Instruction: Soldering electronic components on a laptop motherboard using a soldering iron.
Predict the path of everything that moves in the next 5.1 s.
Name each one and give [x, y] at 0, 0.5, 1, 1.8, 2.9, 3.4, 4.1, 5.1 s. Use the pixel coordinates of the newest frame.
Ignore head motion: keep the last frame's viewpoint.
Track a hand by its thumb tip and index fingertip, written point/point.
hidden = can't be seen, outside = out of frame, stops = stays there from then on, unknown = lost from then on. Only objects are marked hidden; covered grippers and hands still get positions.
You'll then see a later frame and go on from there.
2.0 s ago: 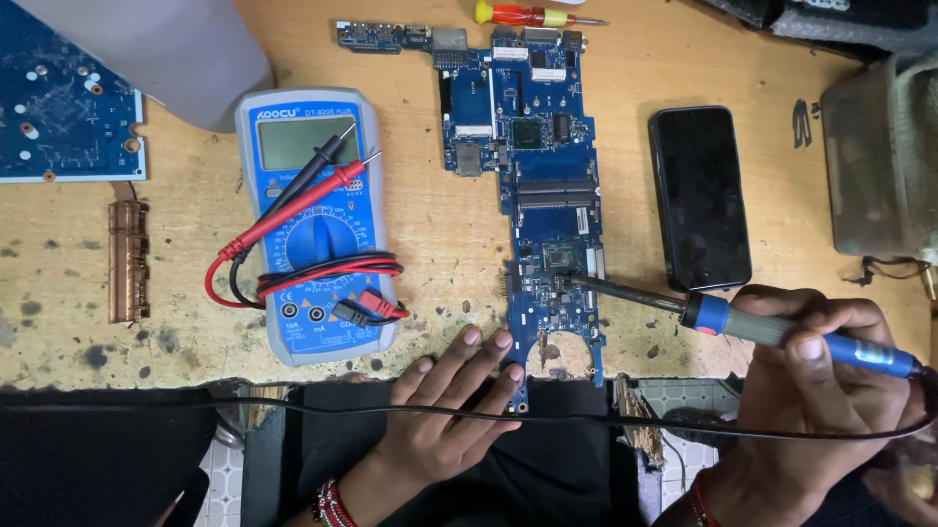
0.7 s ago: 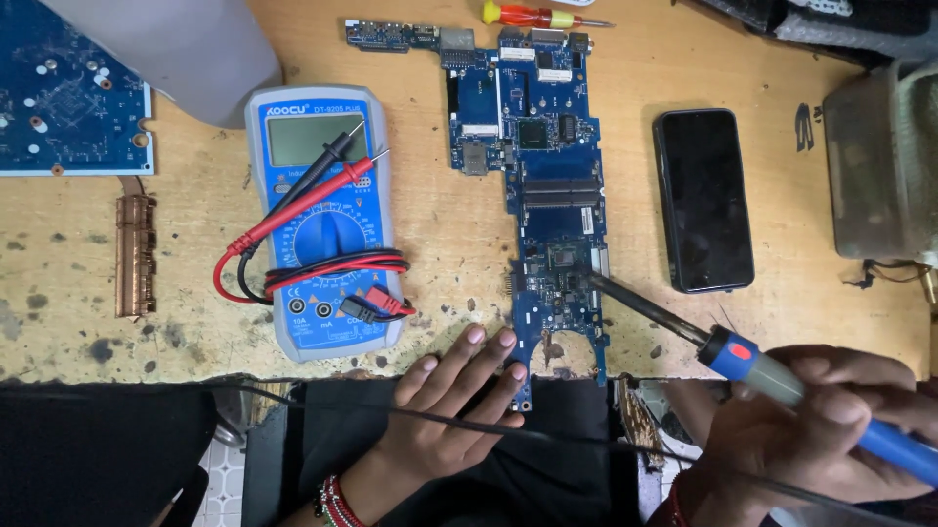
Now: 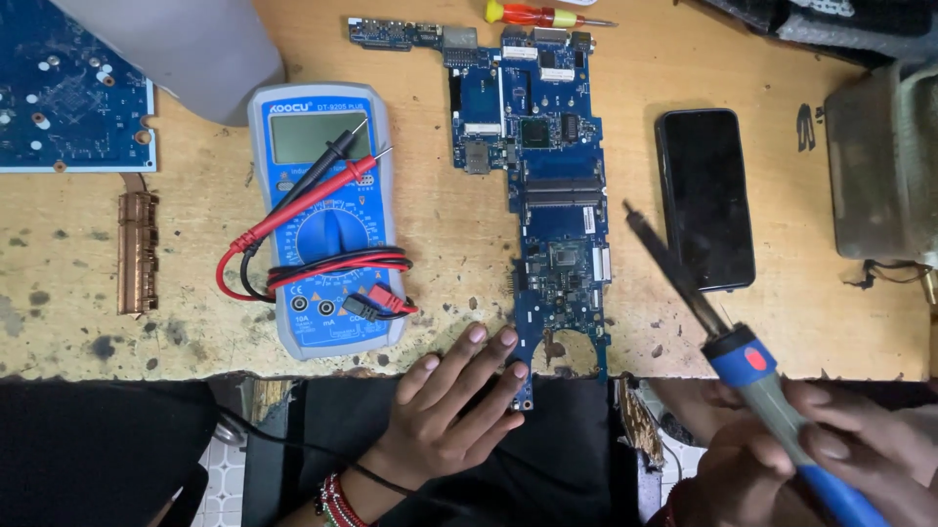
blue and grey soldering iron: [762, 392] [733, 372] [737, 360] [737, 347] [726, 354] [714, 365] [741, 389] [746, 375]
right hand: [691, 399]/[782, 391] [873, 404]/[885, 400] [785, 394]/[844, 358] [805, 363]/[855, 351] [779, 361]/[785, 365] [749, 380]/[775, 368] [790, 423]/[819, 420] [785, 403]/[833, 397]

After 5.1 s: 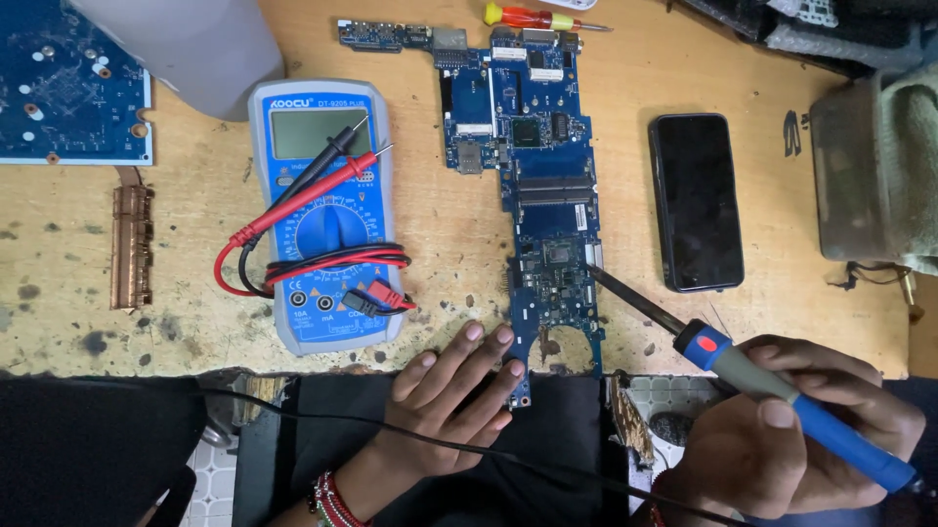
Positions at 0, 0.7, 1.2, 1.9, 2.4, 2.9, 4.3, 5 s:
blue and grey soldering iron: [737, 367] [746, 383] [718, 376] [705, 367] [704, 367] [698, 371] [732, 382] [716, 383]
right hand: [775, 393]/[819, 387] [792, 421]/[833, 435] [758, 399]/[792, 399] [748, 398]/[792, 392] [747, 397]/[790, 393] [740, 400]/[776, 396] [780, 428]/[802, 430] [747, 418]/[792, 440]

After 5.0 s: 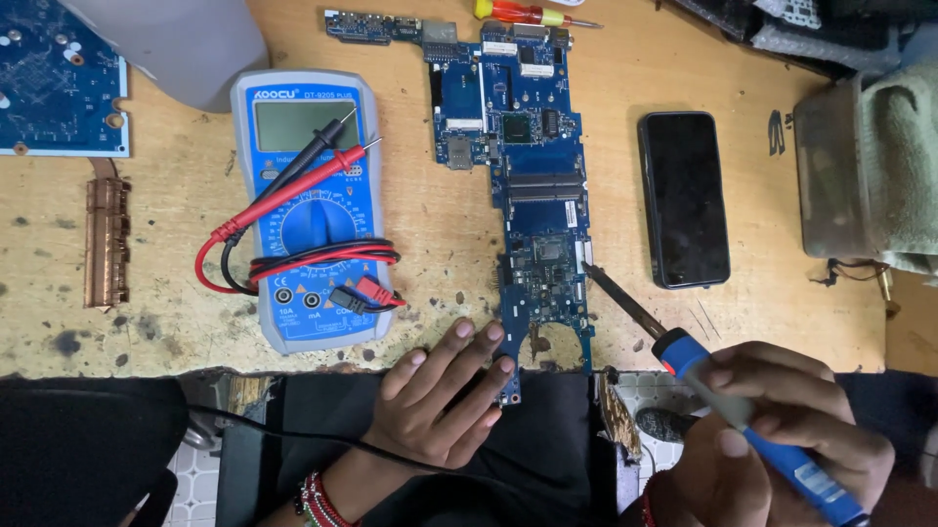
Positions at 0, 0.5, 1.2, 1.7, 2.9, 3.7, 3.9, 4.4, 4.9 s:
blue and grey soldering iron: [708, 381] [708, 388] [715, 358] [709, 364] [710, 355] [714, 347] [718, 341] [722, 334] [723, 326]
right hand: [739, 415]/[782, 436] [735, 425]/[768, 448] [768, 400]/[833, 392] [757, 401]/[824, 408] [779, 373]/[823, 389] [771, 366]/[809, 374] [770, 357]/[808, 362] [781, 345]/[810, 344] [794, 330]/[828, 327]

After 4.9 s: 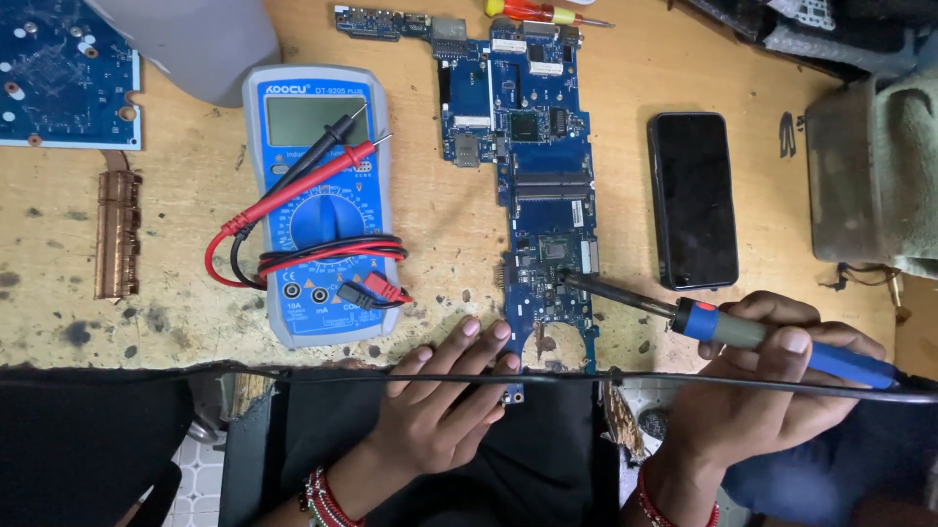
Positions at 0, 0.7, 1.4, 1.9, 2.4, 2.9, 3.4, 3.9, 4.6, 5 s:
blue and grey soldering iron: [730, 329] [726, 332] [723, 342] [713, 361] [710, 382] [697, 389] [692, 396] [701, 374] [688, 392] [687, 390]
left hand: [498, 412]/[519, 358] [503, 415]/[521, 353] [497, 414]/[517, 357] [501, 425]/[507, 360] [492, 370]/[500, 367] [519, 415]/[506, 369] [521, 420]/[508, 369] [517, 429]/[511, 358] stops
right hand: [803, 335]/[838, 332] [789, 335]/[826, 351] [834, 341]/[845, 332] [863, 421]/[907, 391] [757, 368]/[767, 391] [769, 409]/[804, 413] [751, 408]/[768, 407] [799, 373]/[809, 419] [750, 407]/[794, 416] [677, 403]/[815, 428]

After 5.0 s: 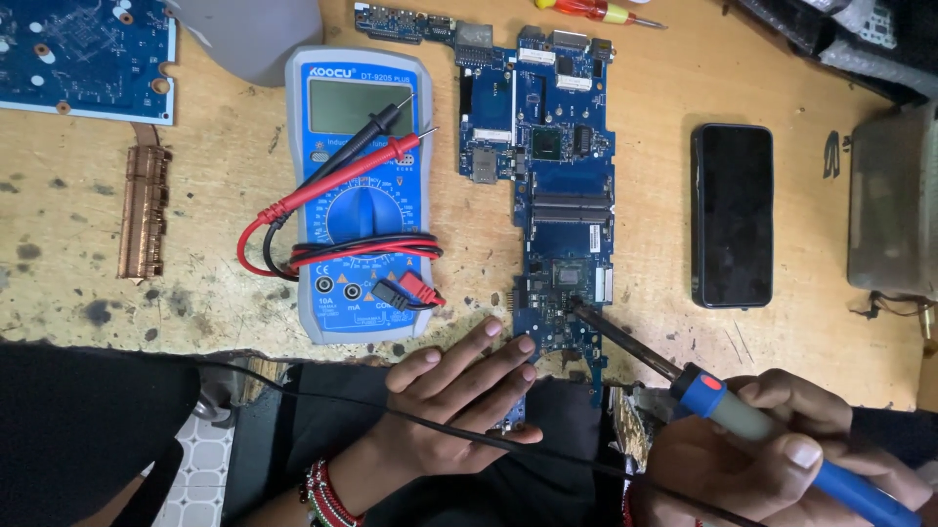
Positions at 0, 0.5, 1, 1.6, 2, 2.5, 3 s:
blue and grey soldering iron: [731, 413] [731, 414] [730, 417] [728, 392] [743, 442] [748, 462] [764, 498]
left hand: [541, 434]/[536, 369] [540, 434]/[534, 370] [540, 433]/[533, 371] [540, 437]/[537, 365] [534, 447]/[532, 376] [526, 452]/[535, 387] [525, 474]/[534, 408]
right hand: [718, 425]/[873, 466] [810, 438]/[843, 439] [804, 423]/[736, 418] [827, 311]/[810, 295] [830, 464]/[774, 437] [835, 496]/[844, 488] outside/[845, 509]

